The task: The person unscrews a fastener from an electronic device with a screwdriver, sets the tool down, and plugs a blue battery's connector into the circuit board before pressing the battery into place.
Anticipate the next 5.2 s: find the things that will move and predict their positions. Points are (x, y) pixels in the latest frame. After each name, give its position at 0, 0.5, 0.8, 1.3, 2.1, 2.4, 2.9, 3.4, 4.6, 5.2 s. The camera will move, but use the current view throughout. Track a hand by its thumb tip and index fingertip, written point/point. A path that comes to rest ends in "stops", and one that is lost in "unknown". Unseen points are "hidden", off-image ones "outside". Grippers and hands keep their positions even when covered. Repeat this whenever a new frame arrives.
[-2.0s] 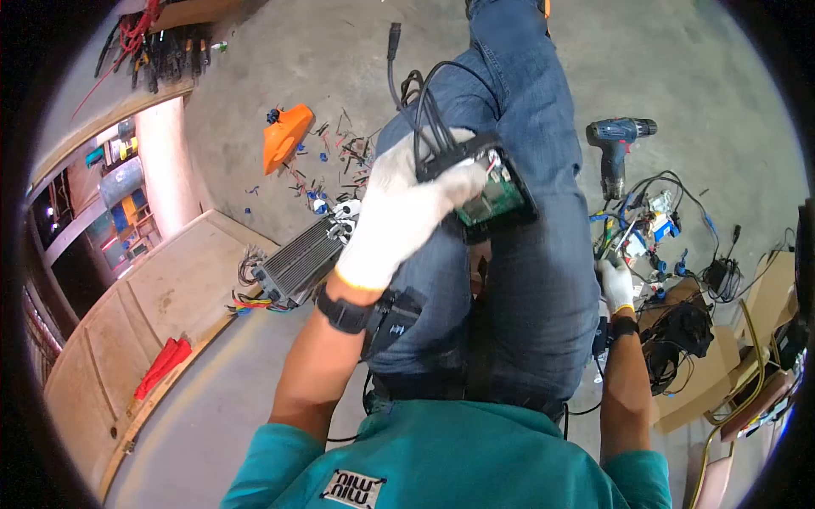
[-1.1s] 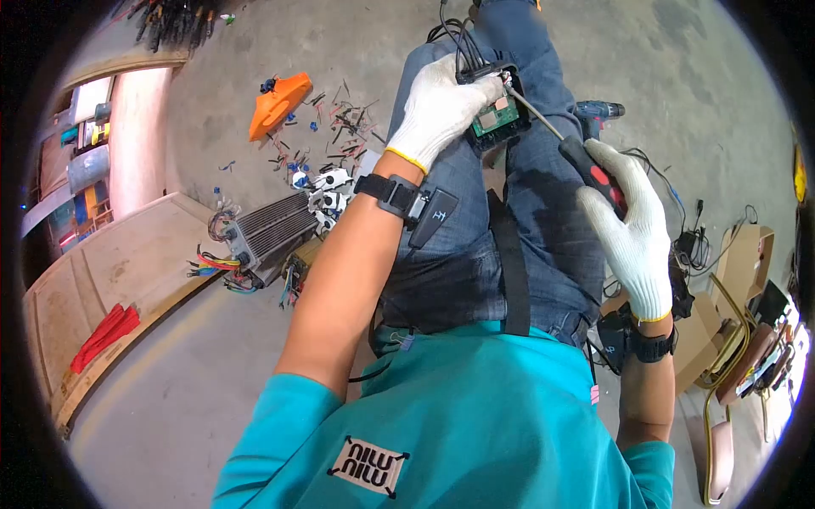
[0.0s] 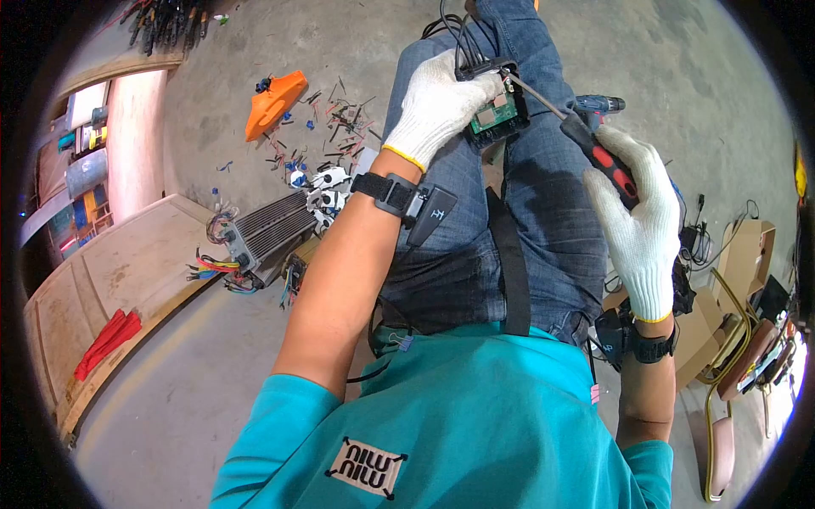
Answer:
screwdriver with black and red handle: (577, 131) (577, 129) (577, 129) (573, 126) (580, 111) (577, 114) (574, 111) (577, 113) (572, 113) (578, 106)
right hand: (593, 176)/(603, 135) (594, 175)/(604, 133) (594, 176)/(603, 132) (595, 170)/(597, 127) (607, 141)/(640, 91) (601, 144)/(638, 94) (603, 143)/(644, 96) (602, 142)/(645, 95) (592, 153)/(613, 111) (606, 134)/(635, 98)

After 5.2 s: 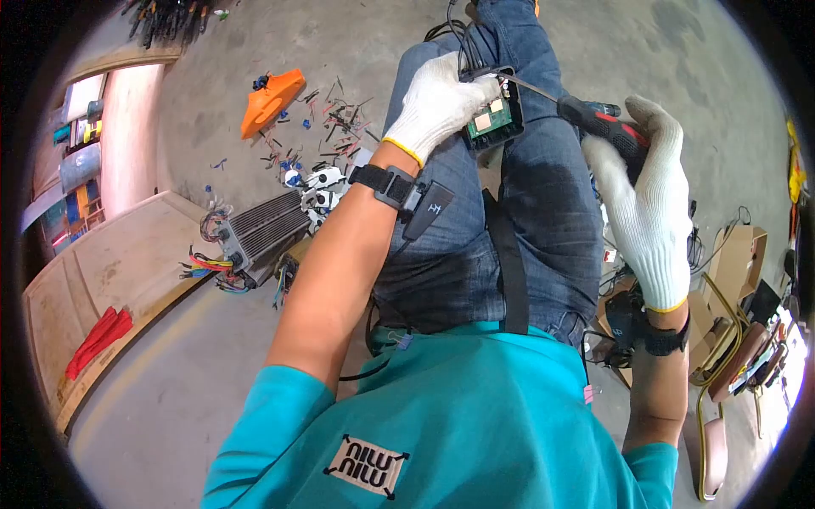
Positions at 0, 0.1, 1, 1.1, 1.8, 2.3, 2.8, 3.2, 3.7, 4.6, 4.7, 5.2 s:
screwdriver with black and red handle: (579, 113) (578, 114) (573, 116) (572, 116) (565, 117) (569, 124) (558, 116) (567, 120) (564, 117) (563, 111) (561, 113) (569, 112)
right hand: (605, 141)/(634, 107) (603, 144)/(630, 106) (606, 152)/(616, 115) (603, 155)/(609, 118) (607, 161)/(586, 120) (591, 161)/(591, 135) (585, 139)/(576, 113) (594, 155)/(593, 114) (584, 137)/(582, 119) (598, 139)/(570, 114) (586, 136)/(571, 108) (605, 139)/(592, 98)

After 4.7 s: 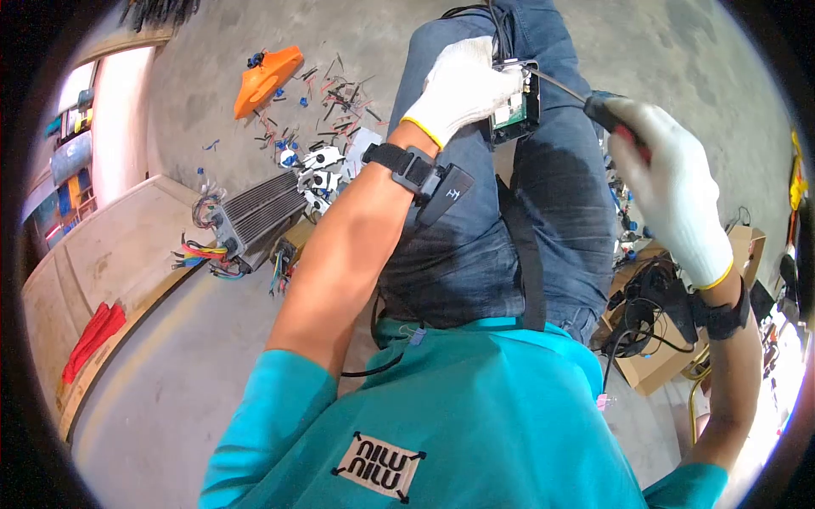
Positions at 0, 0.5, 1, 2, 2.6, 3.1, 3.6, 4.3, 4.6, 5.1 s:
left hand: (518, 76)/(498, 68) (515, 77)/(503, 71) (520, 76)/(497, 74) (518, 67)/(515, 64) (523, 71)/(521, 65) (523, 77)/(517, 72) (515, 74)/(501, 67) (520, 74)/(508, 70) stops
right hand: (620, 137)/(606, 106) (639, 143)/(631, 99) (632, 155)/(600, 117) (642, 144)/(619, 108) (641, 140)/(612, 106) (644, 151)/(608, 110) (627, 123)/(612, 110) (626, 141)/(615, 110) (616, 114)/(609, 100) (635, 136)/(626, 98)

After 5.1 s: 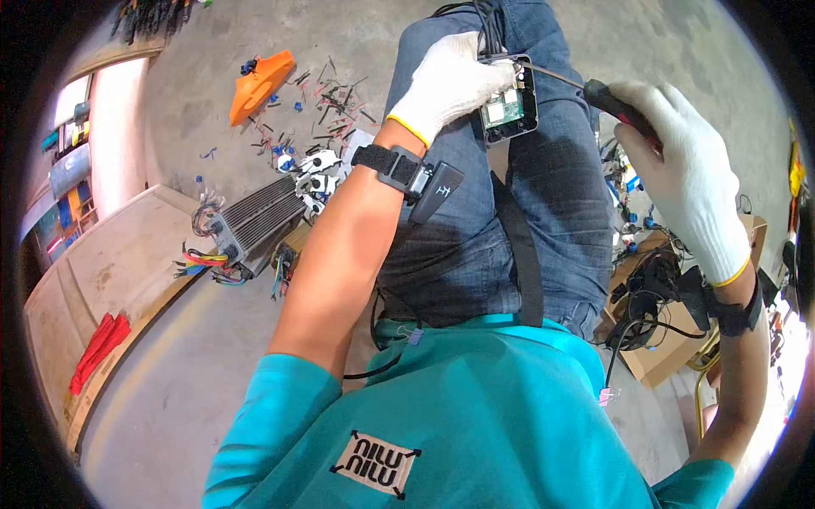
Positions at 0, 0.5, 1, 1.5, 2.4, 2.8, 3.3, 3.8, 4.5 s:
black electronic device with exposed green circuit board and cables: (507, 99) (503, 101) (505, 99) (505, 100) (507, 95) (512, 122) (520, 124) (484, 107) (436, 65)
screwdriver with black and red handle: (597, 95) (588, 97) (599, 95) (588, 94) (647, 116) (595, 118) (598, 122) (593, 115) (607, 127)
left hand: (508, 74)/(496, 67) (510, 74)/(504, 73) (508, 70)/(497, 67) (511, 76)/(500, 70) (486, 34)/(502, 45) (465, 42)/(494, 52) (431, 36)/(507, 34) (462, 73)/(505, 67) (420, 24)/(439, 33)
right hand: (628, 127)/(617, 88) (619, 128)/(598, 98) (628, 114)/(623, 76) (621, 126)/(611, 104) (630, 141)/(619, 129) (571, 147)/(566, 145) (572, 152)/(560, 140) (588, 137)/(569, 129) (596, 125)/(591, 131)

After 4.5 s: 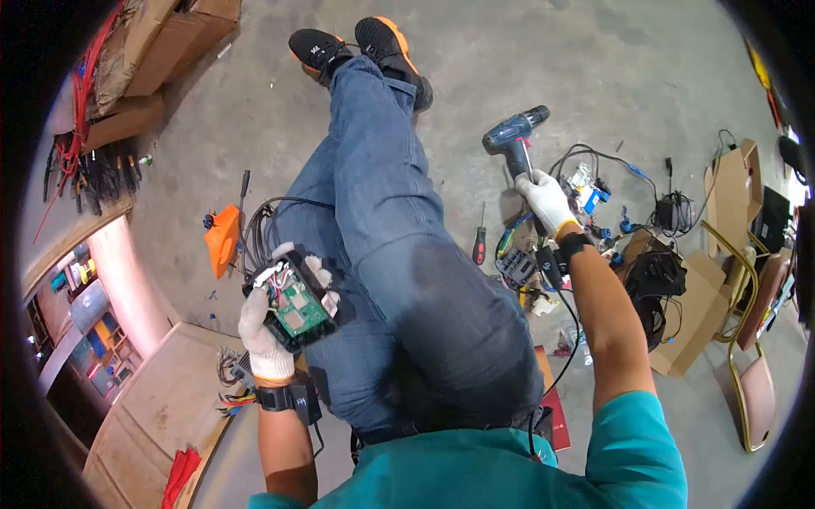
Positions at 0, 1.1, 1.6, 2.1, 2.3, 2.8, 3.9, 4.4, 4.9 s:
black electronic device with exposed green circuit board and cables: (290, 302) (297, 294) (295, 303) (293, 295) (296, 301) (293, 292) (348, 402) (370, 418) (386, 435)
screwdriver with black and red handle: (531, 172) (486, 152) (481, 151) (485, 151) (486, 151) (468, 151) (369, 406) (384, 439) (391, 467)
left hand: (255, 292)/(289, 245) (246, 274)/(292, 258) (232, 296)/(290, 265) (244, 272)/(289, 263) (246, 269)/(294, 268) (242, 276)/(294, 251) (356, 401)/(335, 337) (382, 420)/(345, 359) (388, 427)/(363, 364)
right hand: (517, 179)/(517, 183) (474, 161)/(486, 161) (472, 158)/(483, 162) (478, 161)/(486, 162) (478, 159)/(487, 160) (468, 157)/(477, 158) (348, 407)/(332, 392) (363, 416)/(340, 412) (367, 431)/(338, 436)

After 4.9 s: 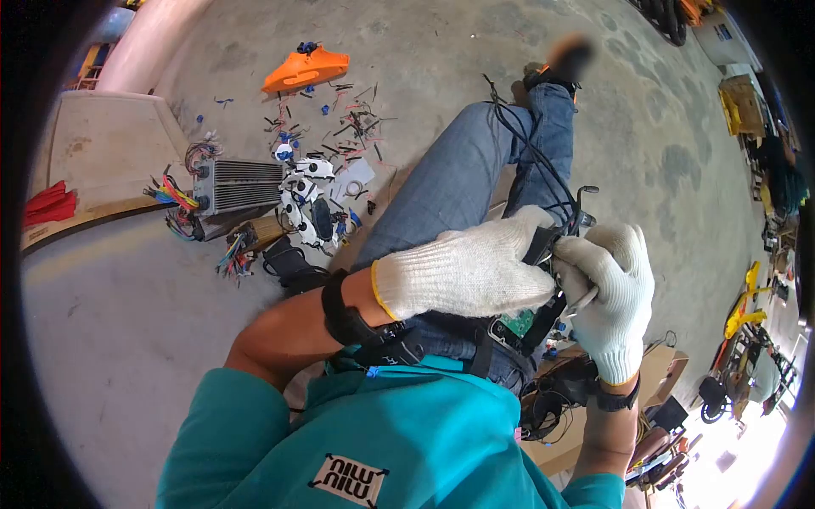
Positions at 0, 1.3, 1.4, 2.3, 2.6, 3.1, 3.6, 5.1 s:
black electronic device with exposed green circuit board and cables: (537, 290) (549, 287) (550, 288) (557, 289) (558, 290) (557, 275) (552, 270) (524, 279)
screwdriver with black and red handle: (578, 303) (605, 287) (590, 302) (617, 286) (622, 279) (619, 277) (611, 272) (599, 254)
left hand: (539, 286)/(535, 230) (546, 283)/(547, 233) (547, 285)/(542, 237) (550, 293)/(553, 241) (546, 291)/(552, 246) (550, 286)/(560, 239) (560, 286)/(567, 241) (542, 271)/(541, 252)
right hand: (559, 266)/(566, 245) (575, 265)/(583, 248) (575, 266)/(581, 248) (580, 277)/(590, 258) (581, 275)/(593, 258) (580, 275)/(601, 267) (575, 263)/(609, 249) (566, 269)/(585, 249)

